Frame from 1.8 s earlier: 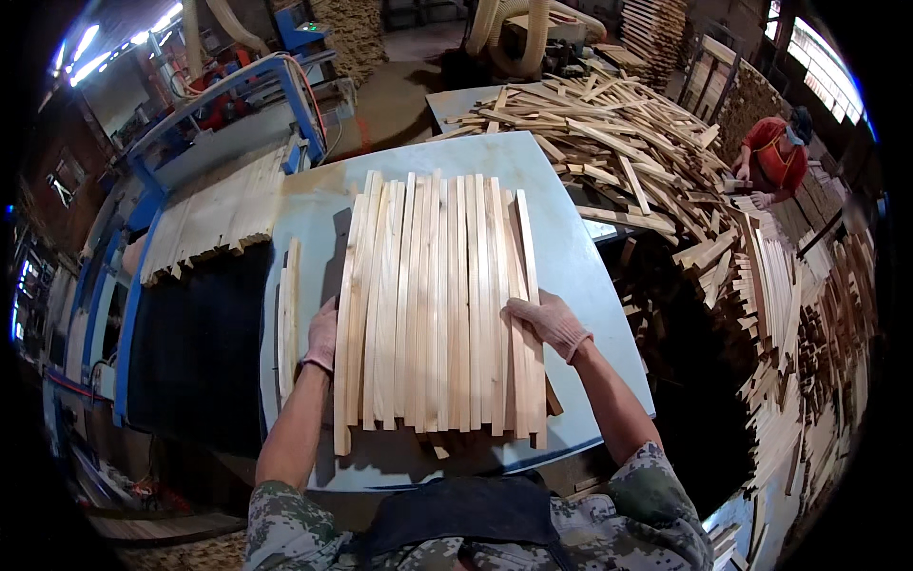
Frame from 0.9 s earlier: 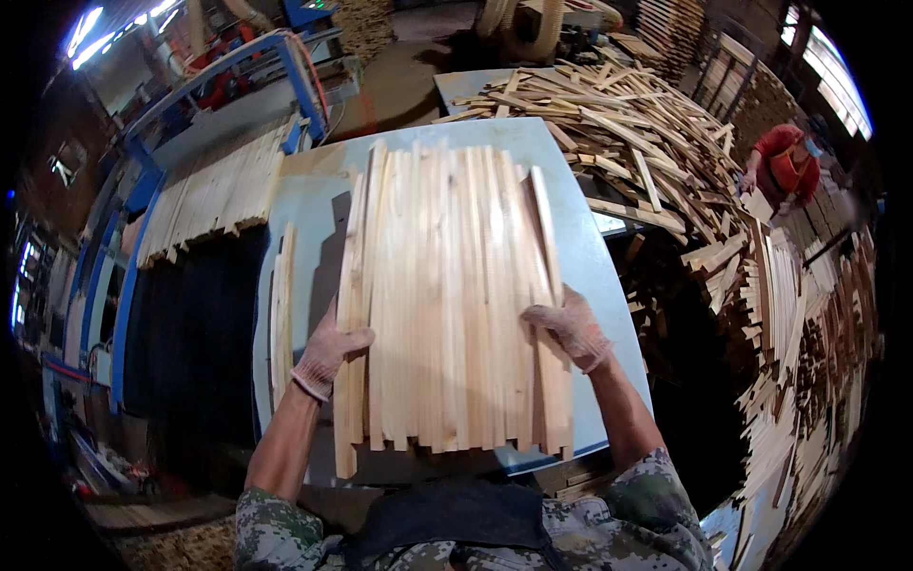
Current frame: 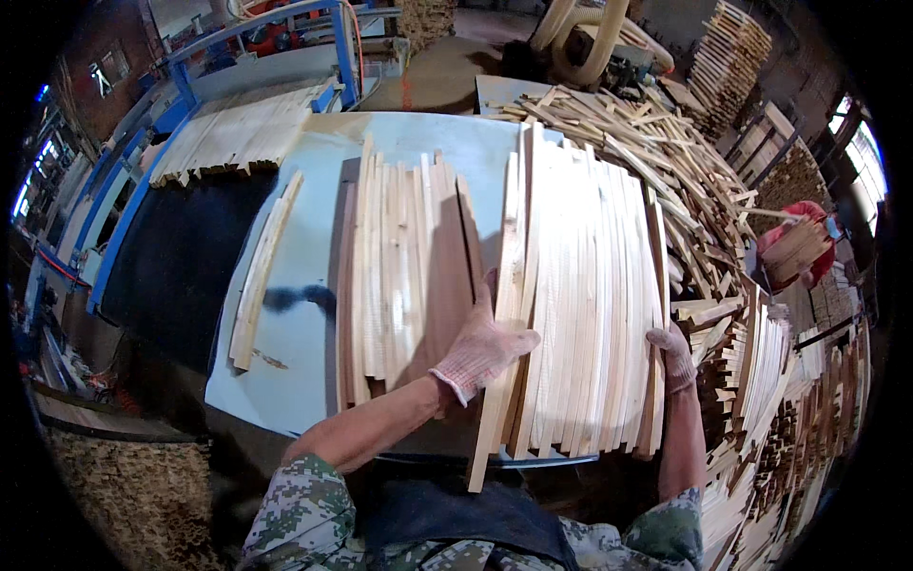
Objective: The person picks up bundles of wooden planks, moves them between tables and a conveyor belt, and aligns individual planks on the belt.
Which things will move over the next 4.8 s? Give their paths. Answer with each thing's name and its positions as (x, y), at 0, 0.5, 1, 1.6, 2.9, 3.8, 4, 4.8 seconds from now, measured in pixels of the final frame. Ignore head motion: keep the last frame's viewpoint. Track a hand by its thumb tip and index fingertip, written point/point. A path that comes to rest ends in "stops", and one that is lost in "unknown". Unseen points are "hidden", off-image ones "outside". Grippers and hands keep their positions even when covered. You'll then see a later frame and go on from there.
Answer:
wide bundle of wooden planks: (582, 300) (587, 285) (568, 286) (573, 285) (465, 298) (464, 299) (467, 295) (486, 295)
narrow bundle of wooden planks: (407, 271) (407, 271) (407, 271) (407, 271) (328, 270) stops
pair of thin wooden planks: (262, 268) (262, 268) (262, 268) (262, 268) (260, 251) (265, 259) (270, 250) hidden
left hand: (537, 333)/(502, 274) (551, 315)/(501, 288) (518, 312)/(474, 292) (507, 308)/(481, 307) (276, 275)/(265, 263) (248, 279)/(249, 274) (274, 290)/(268, 272) (526, 402)/(500, 343)
right hand: (652, 330)/(640, 315) (635, 290)/(628, 289) (615, 293)/(604, 273) (613, 293)/(603, 276) (540, 308)/(557, 305) (533, 275)/(563, 256) (529, 220)/(539, 201) (513, 161)/(517, 148)

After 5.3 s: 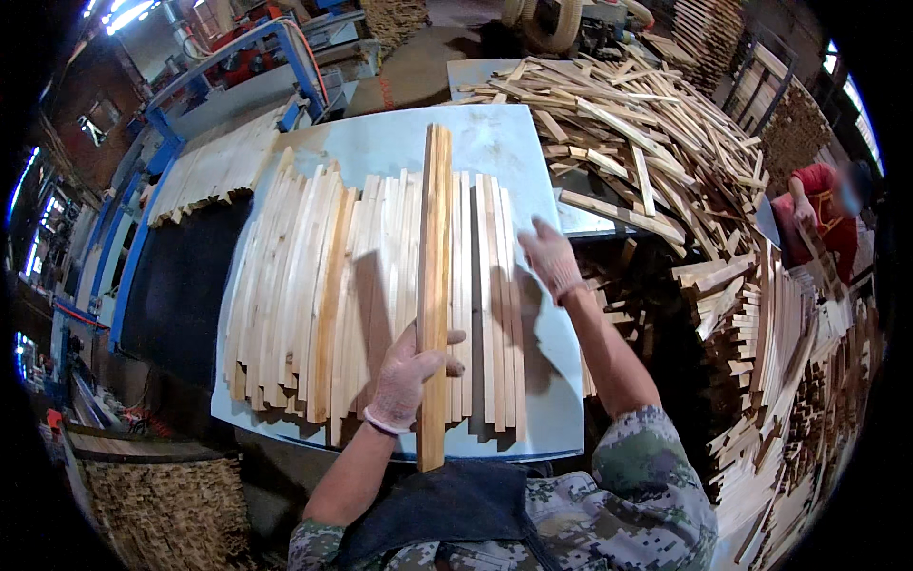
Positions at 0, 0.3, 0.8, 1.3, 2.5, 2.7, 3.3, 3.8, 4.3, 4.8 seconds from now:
split brownish wooden plank: (434, 293) (404, 311) (418, 293) (434, 338) (426, 363) (433, 357) (466, 336) (446, 344) (376, 324) (388, 460)
left hand: (441, 351)/(449, 326) (405, 369)/(419, 344) (411, 385)/(398, 337) (392, 437)/(371, 392) (380, 454)/(367, 416) (383, 450)/(371, 409) (405, 430)/(395, 386) (417, 436)/(432, 402) (395, 417)/(413, 368) (277, 402)/(299, 383)
right hand: (520, 232)/(536, 218) (500, 276)/(514, 261) (494, 233)/(486, 228) (479, 275)/(451, 276) (490, 277)/(476, 291) (503, 269)/(487, 284) (552, 250)/(530, 263) (522, 281)/(500, 275) (423, 456)/(437, 407) (495, 533)/(479, 507)

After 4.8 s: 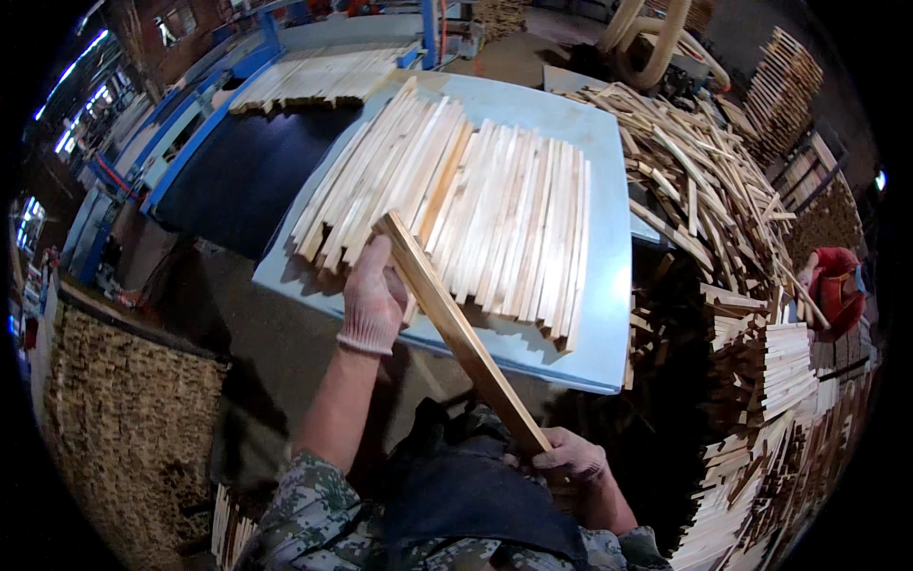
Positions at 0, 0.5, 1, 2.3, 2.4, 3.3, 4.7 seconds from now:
split brownish wooden plank: (464, 340) (444, 379) (423, 415) (479, 414) (484, 412) (534, 372) (715, 335)
left hand: (389, 241)/(411, 236) (360, 296)/(360, 298) (321, 354)/(332, 366) (410, 382)/(415, 387) (410, 380)/(416, 384) (551, 377)/(552, 362) (722, 365)/(712, 364)
right hand: (529, 458)/(511, 434) (514, 465)/(517, 460) (522, 474)/(525, 468) (572, 459)/(575, 432) (572, 463)/(576, 435) (550, 481)/(565, 449) (689, 429)/(680, 417)

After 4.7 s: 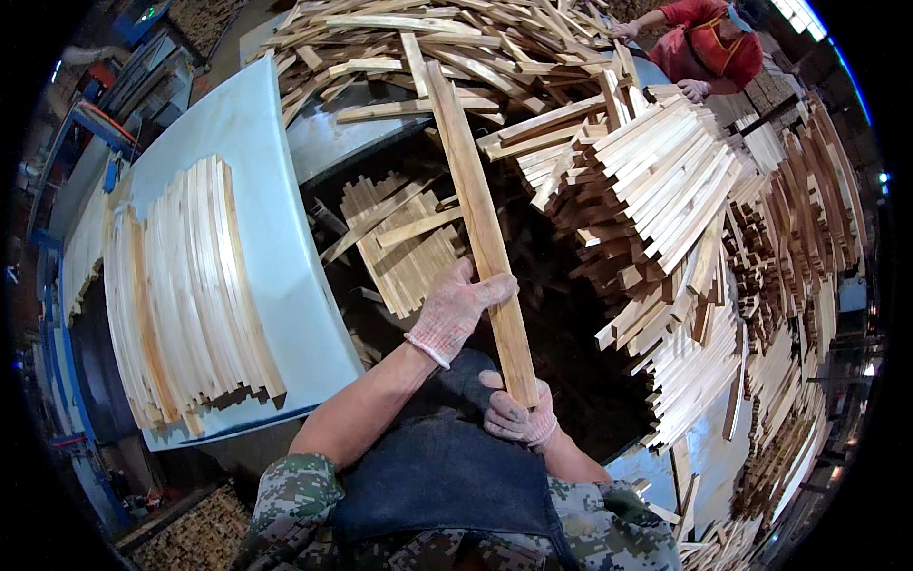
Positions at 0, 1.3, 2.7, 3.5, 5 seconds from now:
split brownish wooden plank: (482, 236) (411, 156) hidden hidden hidden
narrow bundle of wooden planks: (140, 317) (140, 317) (140, 317) (137, 316) (85, 383)
left hand: (510, 280)/(502, 277) (404, 334)/(406, 321) (211, 498)/(212, 480) (125, 333)/(129, 326) (90, 409)/(87, 405)
right hand: (523, 369)/(483, 376) (464, 278)/(463, 275) (164, 349)/(174, 313) (155, 299)/(176, 299) (97, 373)/(104, 366)

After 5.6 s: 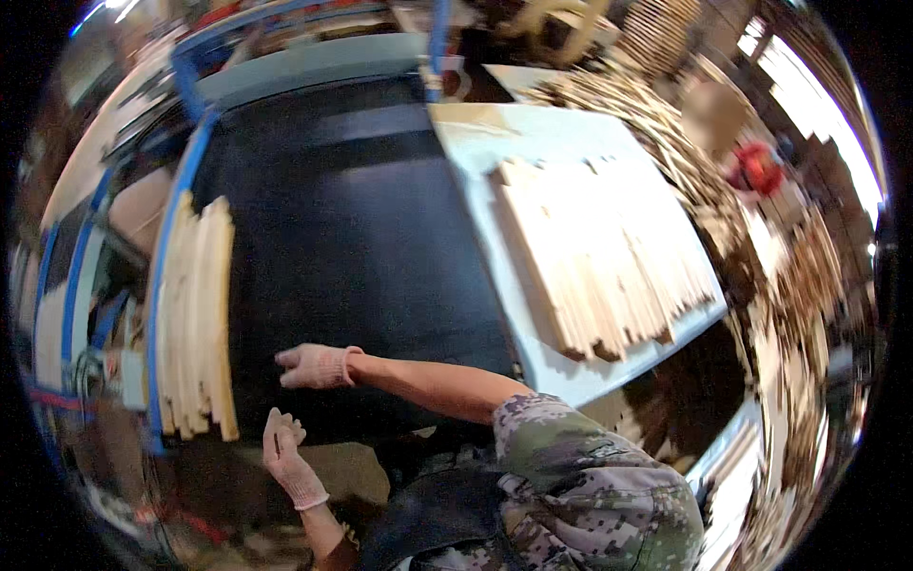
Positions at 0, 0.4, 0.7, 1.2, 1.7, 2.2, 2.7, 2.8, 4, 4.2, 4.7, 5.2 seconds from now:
wide bundle of wooden planks: (606, 250) (606, 250) (582, 247) (549, 250) (480, 255) (335, 283) (294, 287) (298, 288) (301, 280) (289, 289) (285, 133) (285, 133)
small bunch of wooden planks: hidden hidden hidden hidden hidden hidden hidden hidden (422, 271) (434, 259) (448, 255) (456, 252)
left hand: (280, 424)/(277, 408) (412, 330)/(402, 307) (467, 313)/(443, 288) (478, 303)/(440, 275) (397, 306)/(361, 278) (237, 313)/(206, 302) (188, 329)/(164, 316) (186, 327)/(162, 312) (181, 318)/(159, 307) (179, 322)/(157, 311) (107, 358)/(83, 357) (102, 358)/(81, 356)
right hand: (286, 382)/(282, 365) (574, 243)/(572, 231) (656, 231)/(673, 226) (650, 222)/(656, 234) (607, 233)/(618, 251) (476, 252)/(498, 264) (395, 257)/(419, 264) (389, 259)/(417, 262) (409, 268)/(427, 237) (430, 259)/(447, 229) (444, 262)/(462, 226) (445, 259)/(463, 227)

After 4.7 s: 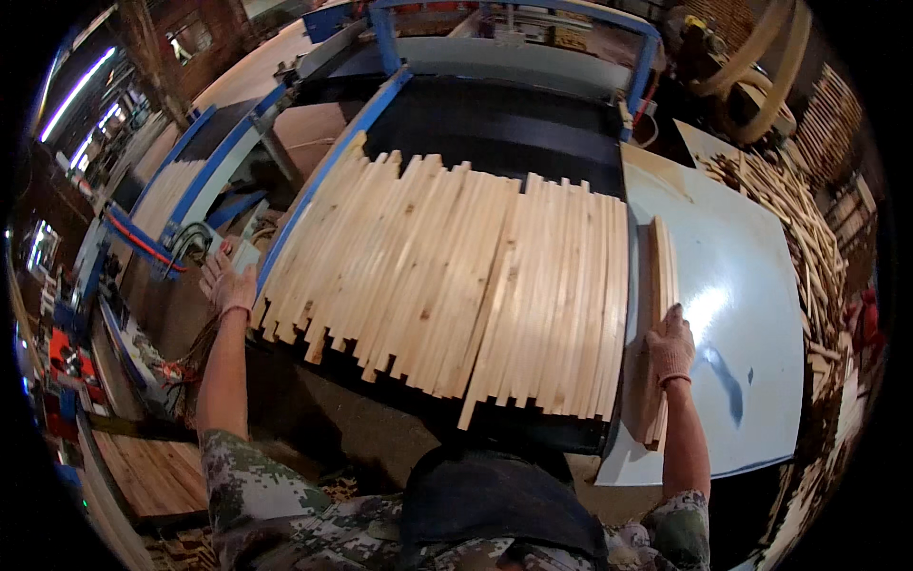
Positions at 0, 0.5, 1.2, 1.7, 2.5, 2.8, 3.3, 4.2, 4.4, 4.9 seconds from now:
long pale wooden plank: (494, 311) (494, 311) (494, 311) (494, 311) (541, 126) (541, 120) (541, 107) (535, 118) stops
left hand: (253, 265)/(221, 250) (247, 263)/(217, 248) (317, 300)/(307, 277) (437, 272)/(435, 253) (513, 166)/(528, 144) (523, 152)/(525, 135) (521, 115)/(527, 130) (517, 165)/(506, 160) (520, 165)/(509, 160) (527, 166)/(509, 151)

